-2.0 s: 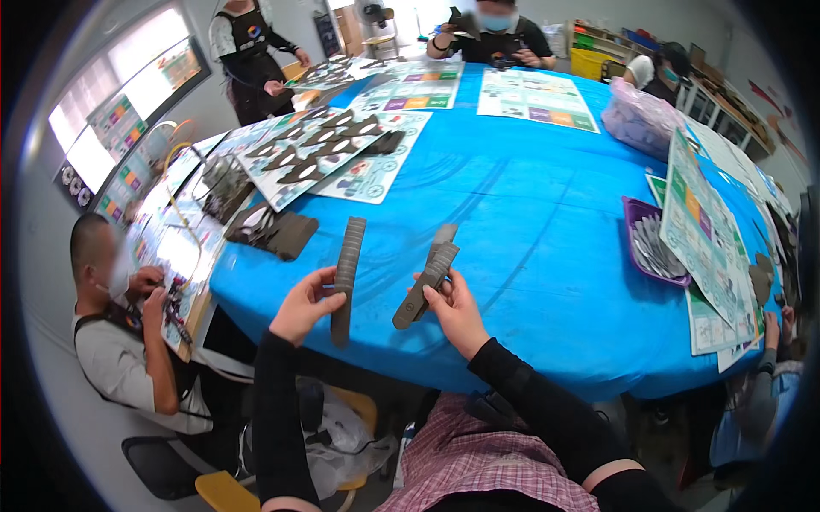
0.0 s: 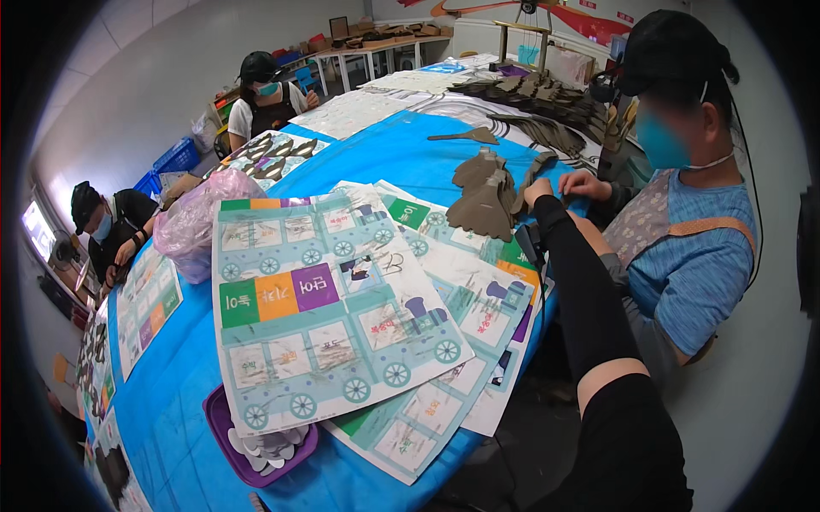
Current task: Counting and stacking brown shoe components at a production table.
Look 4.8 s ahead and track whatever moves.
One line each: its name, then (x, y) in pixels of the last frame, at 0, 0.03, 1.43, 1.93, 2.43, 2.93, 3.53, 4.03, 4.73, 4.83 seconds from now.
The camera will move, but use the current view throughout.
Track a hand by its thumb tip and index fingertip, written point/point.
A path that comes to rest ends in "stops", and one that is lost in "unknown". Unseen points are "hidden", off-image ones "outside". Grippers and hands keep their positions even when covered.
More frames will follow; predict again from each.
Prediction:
straight stack of brown strips: hidden hidden (431, 434) (513, 374) (541, 286) (512, 231) hidden hidden hidden hidden
stack of colorful train-print sheets: (352, 314) (352, 314) (352, 314) (358, 301) (381, 323) (377, 322) (389, 324) (387, 297) (370, 319) (363, 323)
left hand: outside outside (423, 465)/(415, 437) (261, 386)/(239, 355) (369, 454)/(338, 414) (373, 501)/(362, 474) (363, 445)/(369, 418) (388, 380)/(386, 366) (341, 417)/(335, 380) (331, 423)/(326, 386)
right hand: (523, 188)/(538, 184) (522, 187)/(538, 183) (446, 465)/(435, 437) (524, 375)/(517, 364) (545, 291)/(539, 281) (512, 223)/(524, 222) (524, 338)/(533, 320) (519, 357)/(505, 345) (489, 362)/(474, 356) (491, 365)/(476, 359)

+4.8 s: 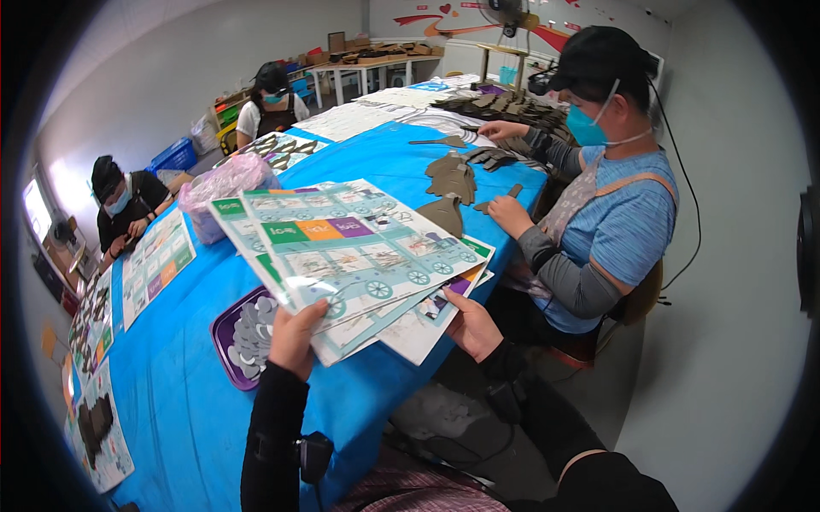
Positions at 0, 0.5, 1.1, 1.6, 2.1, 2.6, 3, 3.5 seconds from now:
stack of colorful train-print sheets: (352, 259) (322, 252) (310, 300) (570, 310) (612, 355) (631, 338) (569, 383) (527, 397)
left hand: (322, 303)/(322, 283) (271, 332)/(270, 300) (117, 435)/(110, 350) outside/(413, 474) outside/(411, 498) outside/(396, 493) outside/(394, 486) (356, 476)/(360, 459)
right hand: (447, 289)/(436, 287) (418, 314)/(398, 308) (465, 306)/(441, 274) (757, 323)/(742, 300) (717, 385)/(720, 349) (733, 375)/(737, 348) (603, 393)/(598, 380) (558, 395)/(560, 385)

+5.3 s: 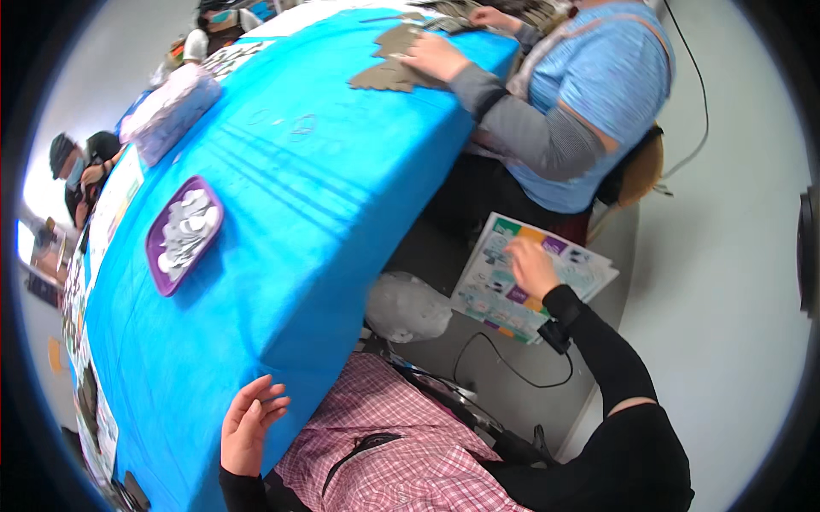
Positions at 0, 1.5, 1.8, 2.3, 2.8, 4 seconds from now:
purple basket of gray ovals: (184, 236) (178, 240) (218, 214) (224, 219) stops
rubber bands: (263, 119) (263, 119) (263, 119) (263, 119) (275, 114) (353, 141)
left hand: (259, 402)/(268, 380) (193, 436)/(186, 422) (190, 438)/(186, 425) (191, 434)/(180, 420) (189, 437)/(186, 428) (234, 391)/(231, 371)
right hand: (522, 262)/(517, 249) (237, 205)/(245, 200) (291, 181)/(294, 179) (331, 131)/(344, 125) (288, 119)/(292, 113) (403, 257)/(420, 257)

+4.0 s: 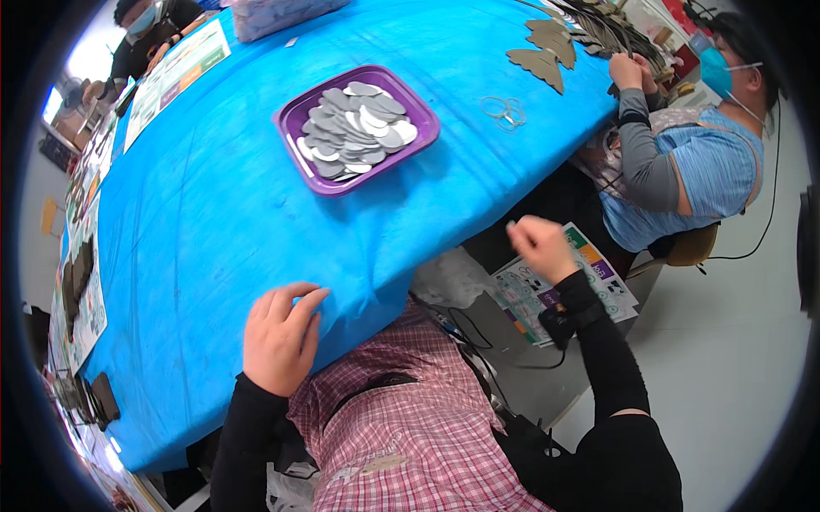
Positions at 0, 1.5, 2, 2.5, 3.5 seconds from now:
left hand: (313, 317)/(323, 295) (473, 229)/(490, 223) (472, 240)/(490, 234) (462, 239)/(471, 230) (452, 252)/(461, 241)

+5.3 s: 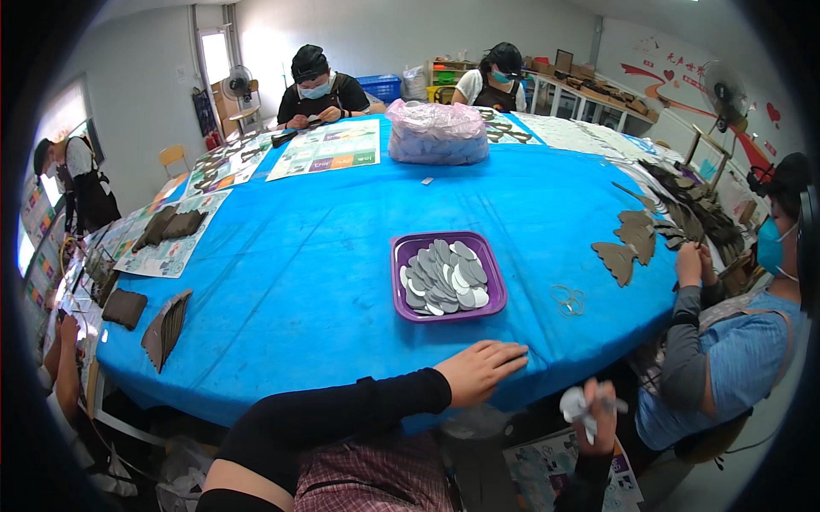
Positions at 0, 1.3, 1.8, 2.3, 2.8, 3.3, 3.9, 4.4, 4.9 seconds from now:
handful of gray oval pieces: (586, 410) (444, 291) stops
stack of brown fan-shaped pieces: (165, 329) (165, 329) (170, 327) (173, 323) (167, 306) (276, 310) (479, 336) (547, 273) (587, 267)
right hand: (590, 395)/(587, 394) (454, 358)/(467, 349) (487, 258)/(497, 245) (416, 272)/(420, 237) (343, 402)/(321, 374) (264, 418)/(270, 369) (417, 390)/(467, 332) (568, 304)/(579, 286) (598, 272)/(615, 276)

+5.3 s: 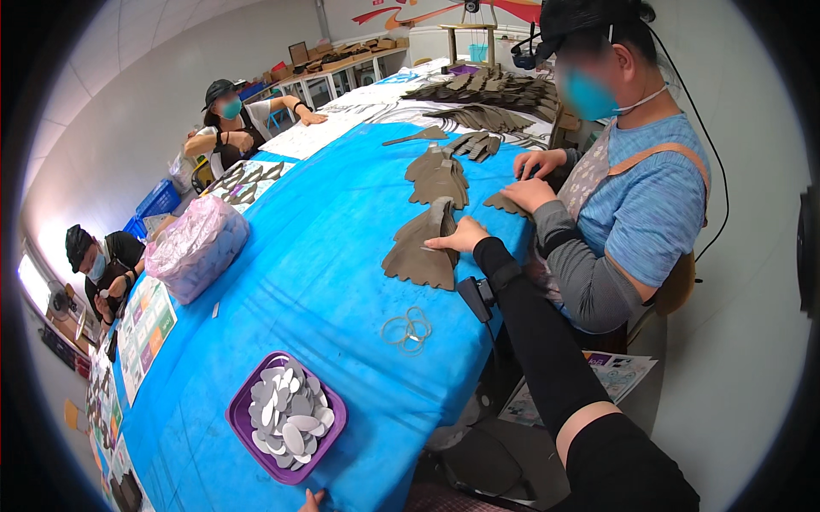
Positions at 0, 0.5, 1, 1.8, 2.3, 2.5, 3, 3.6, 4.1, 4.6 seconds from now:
stack of brown fan-shaped pieces: (424, 247) (445, 200) (429, 231) stops
left hand: outside/(312, 493) outside/(312, 491) outside unknown
right hand: (428, 247)/(461, 229) (434, 211)/(457, 187) (379, 447)/(362, 446) outside outside outside outside outside outside outside

